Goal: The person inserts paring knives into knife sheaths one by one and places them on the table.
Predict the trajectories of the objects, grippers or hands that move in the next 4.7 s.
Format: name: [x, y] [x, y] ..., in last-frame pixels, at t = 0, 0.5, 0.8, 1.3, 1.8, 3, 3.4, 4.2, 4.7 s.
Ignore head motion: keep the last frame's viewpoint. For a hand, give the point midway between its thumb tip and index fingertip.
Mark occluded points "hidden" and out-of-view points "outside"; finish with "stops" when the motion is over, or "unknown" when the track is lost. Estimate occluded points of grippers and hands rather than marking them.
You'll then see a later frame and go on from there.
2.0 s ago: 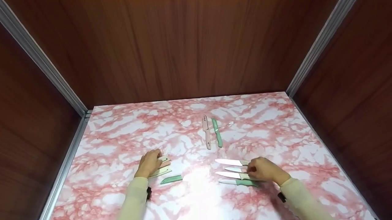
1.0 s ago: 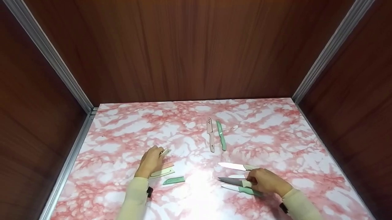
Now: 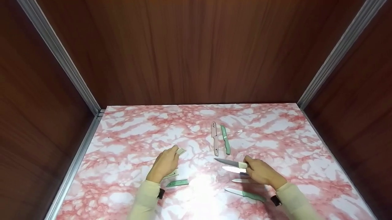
cream-handled paring knife: [239, 164] [234, 158] [232, 156] [229, 157] [228, 156] [226, 161] [225, 162] [221, 164] [219, 164]
cream knife sheath: [175, 155] [183, 156] [189, 158] [193, 160] [193, 160] [194, 165] [195, 166] [197, 167] [198, 168]
left hand: [182, 152] [190, 154] [197, 157] [201, 159] [200, 159] [203, 164] [203, 165] stops
right hand: [247, 165] [241, 159] [238, 158] [235, 157] [234, 157] [234, 161] [233, 162] [228, 163] [226, 163]

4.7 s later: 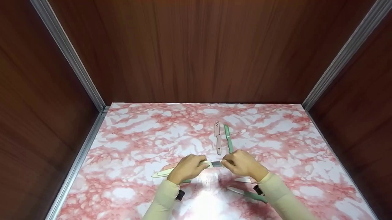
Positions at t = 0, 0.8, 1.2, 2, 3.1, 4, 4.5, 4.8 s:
cream-handled paring knife: [222, 163] [221, 164] [219, 164] [217, 163] [225, 156] [244, 142] [248, 139] [247, 139]
cream knife sheath: [200, 166] [203, 165] [203, 165] [204, 165] [211, 158] [233, 136] [241, 132] [241, 131]
left hand: [209, 164] [212, 164] [212, 164] [212, 163] [200, 160] [180, 165] stops
right hand: [228, 162] [226, 163] [224, 163] [222, 163] [232, 156] [249, 144] [252, 141] [251, 140]

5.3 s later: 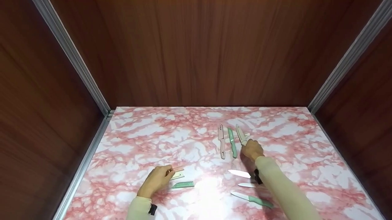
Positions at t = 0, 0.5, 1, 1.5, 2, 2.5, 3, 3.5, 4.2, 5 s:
cream knife sheath: [176, 175] [176, 175] [176, 175] [176, 175] [176, 175] [173, 175] [175, 174] [180, 175] [178, 178] [182, 168]
left hand: [177, 171] [177, 172] [177, 174] [177, 176] [177, 176] [177, 176] [177, 173] [181, 168] [186, 167] [191, 165]
right hand: [249, 145] [248, 143] [250, 147] [261, 149] [266, 152] [271, 155] [268, 161] [266, 172] [264, 174] [262, 168]

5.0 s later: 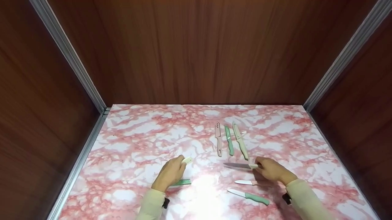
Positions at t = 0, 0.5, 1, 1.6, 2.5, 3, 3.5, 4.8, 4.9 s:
cream-handled paring knife: [250, 166] [243, 162] [237, 161] [235, 161] [235, 161] [234, 161] [234, 163] [232, 167] [231, 167]
cream knife sheath: [181, 164] [187, 162] [193, 162] [195, 163] [195, 163] [195, 163] [196, 166] [198, 169] [198, 169]
left hand: [188, 163] [195, 162] [199, 162] [199, 163] [200, 164] [200, 164] [201, 166] [205, 168] [205, 168]
right hand: [258, 165] [250, 161] [243, 160] [239, 160] [239, 160] [239, 160] [240, 162] [237, 166] [237, 166]

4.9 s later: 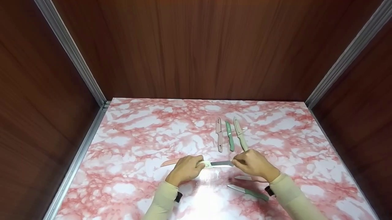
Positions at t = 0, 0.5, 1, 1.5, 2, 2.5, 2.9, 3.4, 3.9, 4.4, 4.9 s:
cream-handled paring knife: [232, 163] [230, 163] [230, 162] [229, 161] [228, 161] [227, 160] [226, 160] [225, 160] stops
right hand: [238, 162] [235, 162] [235, 161] [234, 160] [233, 160] [232, 159] [231, 159] stops

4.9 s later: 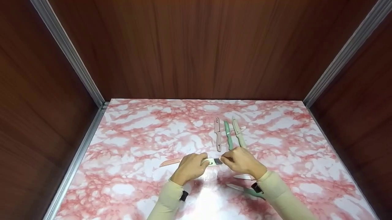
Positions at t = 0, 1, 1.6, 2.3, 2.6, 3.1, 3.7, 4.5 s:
cream-handled paring knife: [221, 160] [220, 160] [220, 159] [220, 159] [220, 158] [222, 159] [235, 149] [254, 139]
cream knife sheath: [205, 162] [205, 161] [206, 161] [208, 160] [207, 160] [209, 160] [221, 147] [244, 129]
left hand: [209, 161] [210, 160] [211, 160] [213, 159] [213, 159] [209, 159] [190, 154] [177, 159]
right hand: [226, 159] [225, 158] [226, 158] [226, 157] [226, 157] [228, 157] [239, 148] [258, 139]

